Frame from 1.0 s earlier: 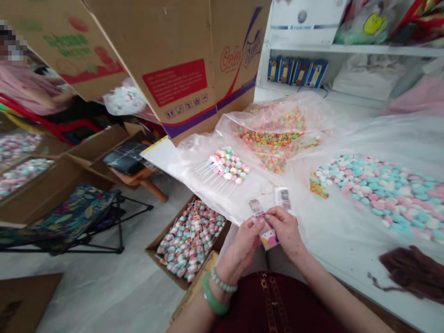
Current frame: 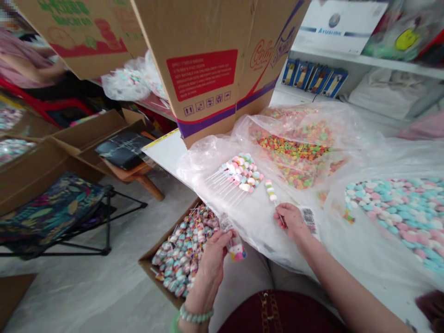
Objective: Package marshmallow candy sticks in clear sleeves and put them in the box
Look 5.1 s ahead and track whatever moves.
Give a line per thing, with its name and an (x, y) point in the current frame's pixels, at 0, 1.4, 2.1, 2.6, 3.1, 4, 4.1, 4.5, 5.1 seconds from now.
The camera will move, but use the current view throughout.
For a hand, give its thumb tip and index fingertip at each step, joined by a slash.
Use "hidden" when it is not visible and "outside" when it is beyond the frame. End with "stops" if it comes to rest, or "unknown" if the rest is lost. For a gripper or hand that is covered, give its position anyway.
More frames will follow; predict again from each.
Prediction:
clear printed candy sleeve: hidden (233, 218) (244, 219) (243, 222) (243, 219) (243, 213) (242, 213) (238, 214) (243, 218)
pastel marshmallow candy stick: (271, 193) (265, 227) (264, 231) (262, 237) (260, 233) (261, 231) (261, 231) (257, 230) (262, 230)
right hand: (276, 209)/(277, 210) (295, 255)/(292, 260) (286, 252)/(288, 260) (284, 256)/(284, 258) (280, 254)/(279, 260) (275, 250)/(274, 253) (276, 248)/(275, 252) (275, 247)/(274, 253) (280, 247)/(278, 250)

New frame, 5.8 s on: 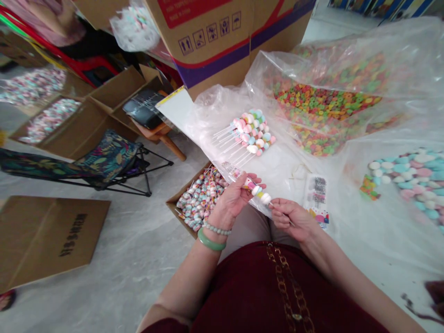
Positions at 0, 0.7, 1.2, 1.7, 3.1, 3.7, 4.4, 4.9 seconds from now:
clear printed candy sleeve: (240, 178) (241, 179) (241, 181) (244, 181) (249, 177) (242, 175) (239, 183) (226, 182)
pastel marshmallow candy stick: (258, 192) (256, 194) (260, 193) (260, 193) (262, 194) (258, 194) (258, 194) (245, 196)
left hand: (246, 172)/(254, 177) (248, 175)/(255, 180) (248, 177)/(253, 176) (252, 179)/(258, 178) (260, 182)/(260, 184) (250, 176)/(250, 175) (252, 180)/(254, 183) unknown
right hand: (273, 208)/(273, 208) (272, 210)/(266, 215) (273, 208)/(273, 206) (271, 209)/(272, 209) (271, 210)/(275, 211) (268, 209)/(270, 212) (274, 210)/(275, 213) unknown

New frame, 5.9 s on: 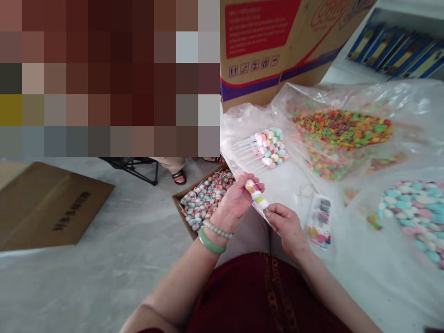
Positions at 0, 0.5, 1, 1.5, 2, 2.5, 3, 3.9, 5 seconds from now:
clear printed candy sleeve: (245, 179) (255, 182) (246, 180) (244, 178) (250, 180) (245, 178) (247, 185) (254, 179) (245, 177)
left hand: (249, 174)/(254, 177) (257, 177)/(265, 183) (253, 177)/(254, 178) (251, 180)/(254, 182) (260, 188)/(262, 190) (254, 181)/(258, 176) (252, 182)/(257, 189) (260, 185)/(262, 188) (251, 176)/(255, 176)

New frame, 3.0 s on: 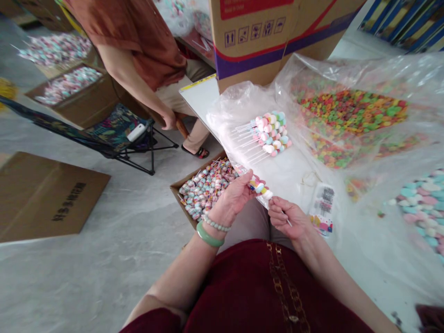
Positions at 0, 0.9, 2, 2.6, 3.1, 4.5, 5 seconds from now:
clear printed candy sleeve: (246, 175) (253, 168) (244, 166) (246, 163) (264, 164) (260, 159) (263, 160)
pastel marshmallow candy stick: (262, 189) (264, 186) (257, 184) (260, 181) (272, 186) (276, 178) (276, 179)
left hand: (252, 171)/(257, 179) (260, 174)/(262, 177) (250, 165)/(254, 164) (248, 160)/(262, 166) (269, 163)/(279, 173) (270, 154)/(277, 162) (272, 154)/(280, 160)
right hand: (272, 201)/(275, 205) (270, 199)/(267, 203) (266, 201)/(264, 207) (272, 201)/(269, 207) (280, 207)/(275, 213) (287, 197)/(284, 204) (282, 199)/(279, 205)

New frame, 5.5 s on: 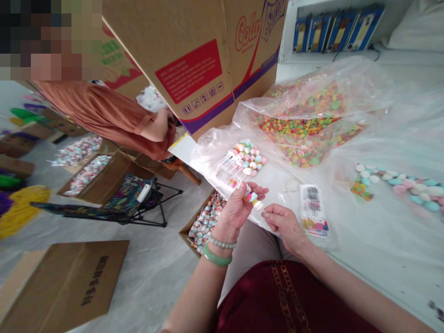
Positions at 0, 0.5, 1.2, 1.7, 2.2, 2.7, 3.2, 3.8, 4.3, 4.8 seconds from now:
clear printed candy sleeve: (238, 187) (234, 186) (239, 187) (242, 187) (237, 187) (244, 184) (258, 195) (252, 208) (252, 205) (257, 203)
pastel marshmallow candy stick: (253, 199) (252, 199) (253, 199) (258, 200) (253, 200) (256, 199) (266, 218) (262, 231) (263, 230) (266, 228)
left hand: (245, 183)/(254, 187) (239, 181)/(242, 182) (245, 181)/(248, 182) (251, 185)/(258, 189) (242, 183)/(244, 184) (248, 182)/(254, 186) (263, 197)/(265, 200) (257, 213)/(263, 211) (259, 212)/(265, 208) (262, 214)/(268, 215)
right hand: (264, 214)/(264, 219) (269, 213)/(268, 219) (266, 214)/(266, 219) (268, 213)/(269, 219) (267, 214)/(267, 220) (266, 213)/(268, 222) (269, 215)/(268, 219) (269, 222)/(269, 225) (266, 222)/(265, 223) (273, 221)/(277, 221)

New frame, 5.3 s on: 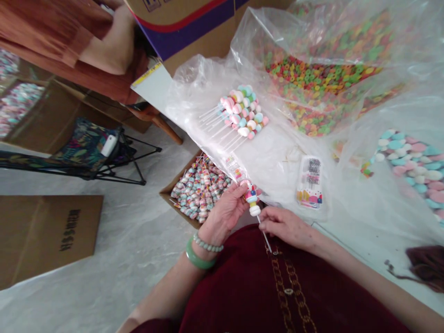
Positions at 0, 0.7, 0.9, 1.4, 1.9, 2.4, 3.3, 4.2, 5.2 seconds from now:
clear printed candy sleeve: (241, 177) (212, 166) (216, 162) (218, 165) (221, 161) (223, 154) (227, 151) (232, 151) (236, 150)
pastel marshmallow candy stick: (252, 199) (239, 182) (238, 179) (238, 180) (239, 177) (240, 171) (242, 171) (246, 163) (247, 163)
left hand: (249, 185)/(250, 185) (222, 167)/(230, 151) (224, 156)/(231, 159) (229, 156)/(235, 159) (231, 155)/(239, 161) (223, 147)/(232, 145) (242, 156)/(241, 157) (232, 150)/(237, 151) (233, 153)/(237, 163)
right hand: (261, 225)/(263, 228) (256, 202)/(258, 208) (252, 197)/(255, 202) (254, 194)/(254, 200) (252, 196)/(250, 197) (254, 190)/(251, 192) (252, 189)/(251, 192) (258, 179)/(255, 182) (259, 178)/(256, 181)

